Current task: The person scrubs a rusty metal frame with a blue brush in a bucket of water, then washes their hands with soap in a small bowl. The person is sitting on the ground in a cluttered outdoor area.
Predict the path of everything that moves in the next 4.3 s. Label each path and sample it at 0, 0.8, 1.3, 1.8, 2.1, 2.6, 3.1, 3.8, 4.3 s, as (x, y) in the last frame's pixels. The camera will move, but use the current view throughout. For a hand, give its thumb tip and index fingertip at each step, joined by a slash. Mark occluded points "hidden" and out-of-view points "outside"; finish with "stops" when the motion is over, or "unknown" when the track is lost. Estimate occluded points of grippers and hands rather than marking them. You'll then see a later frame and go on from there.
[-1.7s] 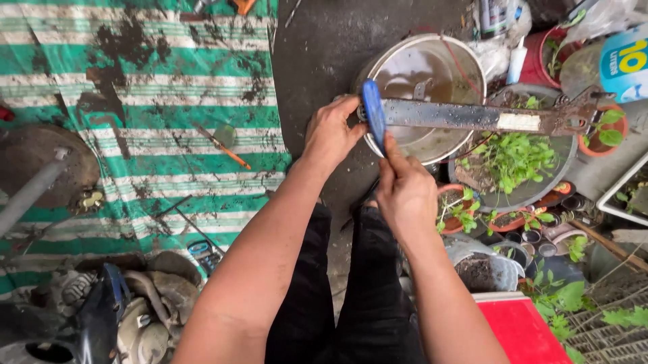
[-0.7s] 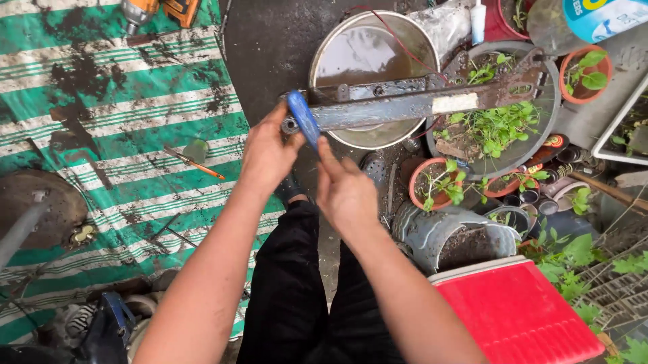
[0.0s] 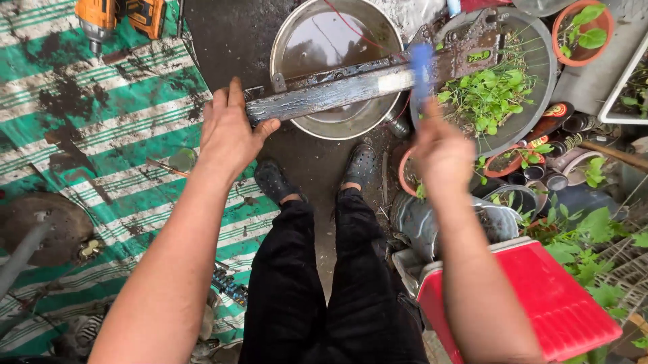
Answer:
rusty metal swingarm frame: (364, 85) (361, 88) (370, 150) (357, 158) (366, 118) (359, 118) (349, 117) (373, 111) (391, 109)
blue scrub brush: (422, 79) (445, 74) (460, 147) (427, 151) (448, 120) (382, 109) (340, 92) (362, 120) (308, 79)
left hand: (277, 124)/(234, 81) (276, 121)/(233, 82) (294, 184)/(248, 150) (297, 177)/(272, 154) (299, 146)/(273, 116) (288, 138)/(274, 127) (289, 129)/(261, 109) (310, 124)/(276, 102) (318, 127)/(278, 107)
right hand: (424, 122)/(423, 108) (442, 123)/(447, 100) (439, 150)/(446, 154) (418, 147)/(417, 137) (432, 124)/(433, 126) (395, 131)/(403, 134) (355, 93)/(349, 91) (375, 129)/(375, 119) (330, 88)/(321, 77)

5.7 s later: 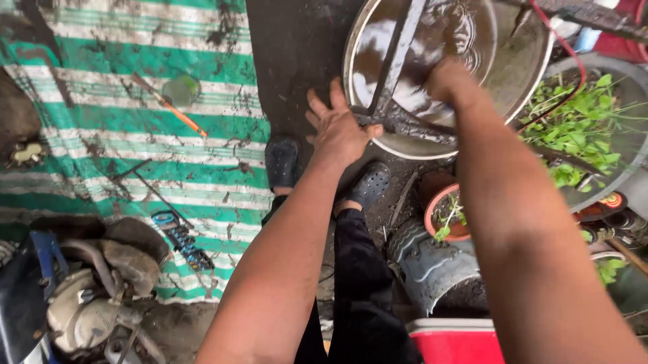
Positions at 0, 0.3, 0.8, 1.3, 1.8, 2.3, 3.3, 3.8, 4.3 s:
rusty metal swingarm frame: (440, 133) (457, 135) (443, 137) (436, 133) (456, 137) (461, 137) (515, 145) (466, 131) (443, 139)
blue scrub brush: hidden (465, 85) (418, 114) (414, 79) (466, 56) (464, 78) (388, 108) (429, 124) (425, 110)
right hand: (440, 88)/(453, 66) (478, 123)/(469, 100) (446, 138)/(433, 120) (449, 116)/(430, 89) (495, 87)/(503, 84) (485, 119)/(478, 92) (445, 126)/(432, 123) (459, 148)/(462, 145) (466, 142)/(451, 124)

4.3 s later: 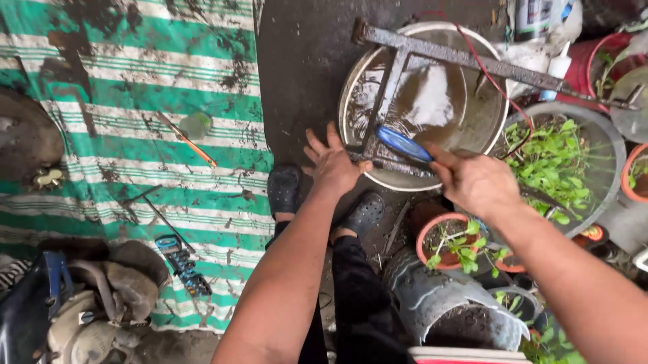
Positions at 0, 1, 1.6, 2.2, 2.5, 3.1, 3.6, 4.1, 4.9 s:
rusty metal swingarm frame: (425, 171) (427, 171) (429, 170) (431, 175) (428, 169) (429, 171) (439, 173) (434, 171) (433, 172)
blue scrub brush: (408, 146) (420, 146) (398, 158) (411, 135) (418, 158) (415, 132) (390, 137) (427, 84) (404, 153)
right hand: (443, 174)/(431, 158) (439, 173)/(432, 158) (440, 182)/(432, 166) (428, 167)/(423, 160) (450, 173)/(449, 170) (423, 144)/(419, 155) (407, 151)/(414, 162) (427, 108)/(428, 114) (387, 134)/(394, 150)

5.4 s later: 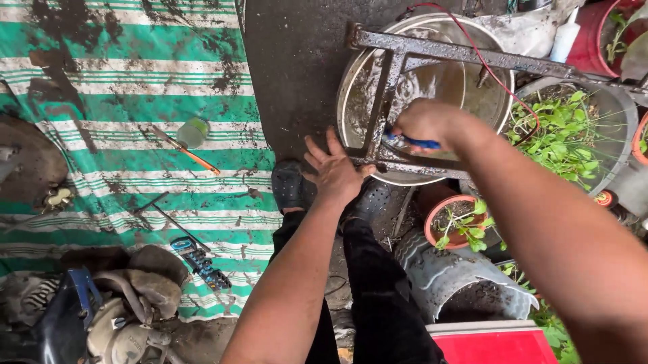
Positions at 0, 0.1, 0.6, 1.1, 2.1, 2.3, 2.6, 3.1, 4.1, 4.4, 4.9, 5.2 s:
rusty metal swingarm frame: (430, 168) (436, 167) (445, 170) (443, 167) (442, 167) (441, 169) (440, 169) (450, 168) (434, 168) (435, 164) (445, 165) (445, 167)
blue scrub brush: (410, 140) (426, 136) (405, 151) (411, 121) (412, 137) (417, 149) (421, 152) (407, 135) (425, 87) (440, 129) (424, 175) (475, 158)
right hand: (403, 128)/(403, 141) (427, 133)/(427, 147) (401, 132)/(402, 147) (426, 122)/(420, 129) (402, 128)/(402, 142) (410, 137)/(409, 151) (419, 142)/(416, 157) (403, 165)/(399, 164) (431, 115)/(436, 116) (444, 174)/(441, 151) (454, 195)/(445, 176) (485, 192)/(490, 170)

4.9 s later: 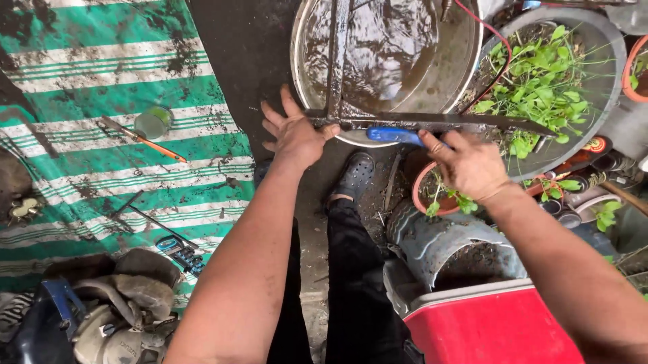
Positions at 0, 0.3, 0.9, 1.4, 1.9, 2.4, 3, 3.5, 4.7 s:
rusty metal swingarm frame: (420, 121) (420, 123) (409, 123) (419, 126) (416, 137) (412, 135) (411, 142) (415, 145) (404, 143)
blue scrub brush: (400, 136) (452, 110) (398, 68) (466, 112) (449, 132) (409, 118) (371, 104) (421, 120) (374, 94)
left hand: (336, 125)/(278, 84) (334, 127)/(277, 86) (336, 129)/(278, 89) (338, 134)/(280, 92) (341, 134)/(283, 89) (340, 133)/(285, 89) (340, 135)/(287, 87) (341, 137)/(288, 86) (335, 134)/(288, 84)
right hand: (434, 154)/(423, 135) (466, 146)/(470, 121) (422, 85)/(426, 84) (507, 125)/(484, 114) (467, 143)/(476, 149) (423, 129)/(435, 131) (394, 125)/(409, 133) (437, 133)/(447, 140) (391, 123)/(403, 125)

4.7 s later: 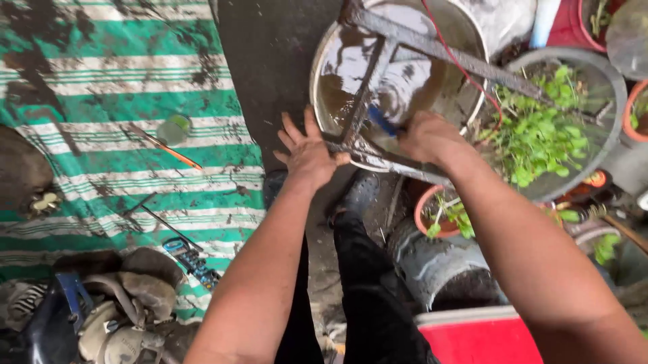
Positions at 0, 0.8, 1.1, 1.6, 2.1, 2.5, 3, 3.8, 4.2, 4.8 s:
rusty metal swingarm frame: (410, 170) (382, 160) (443, 165) (417, 138) (436, 142) (432, 139) (427, 135) (400, 63) (399, 62) (402, 76)
blue scrub brush: (385, 122) (406, 131) (392, 81) (438, 103) (463, 128) (391, 176) (365, 151) (310, 98) (322, 104) (337, 98)
left hand: (345, 157)/(306, 109) (350, 158)/(304, 108) (348, 154)/(301, 109) (369, 136)/(318, 105) (339, 128)/(321, 100) (324, 134)/(329, 110) (324, 133)/(331, 106) (334, 128)/(347, 108) (336, 126)/(349, 114) (342, 131)/(347, 122)
right hand: (399, 151)/(409, 153) (411, 132)/(399, 127) (397, 73)/(395, 69) (446, 83)/(425, 89) (465, 170)/(464, 150) (398, 215)/(404, 190) (372, 166)/(373, 158) (336, 93)/(343, 100) (343, 100)/(345, 99) (357, 96)/(367, 103)

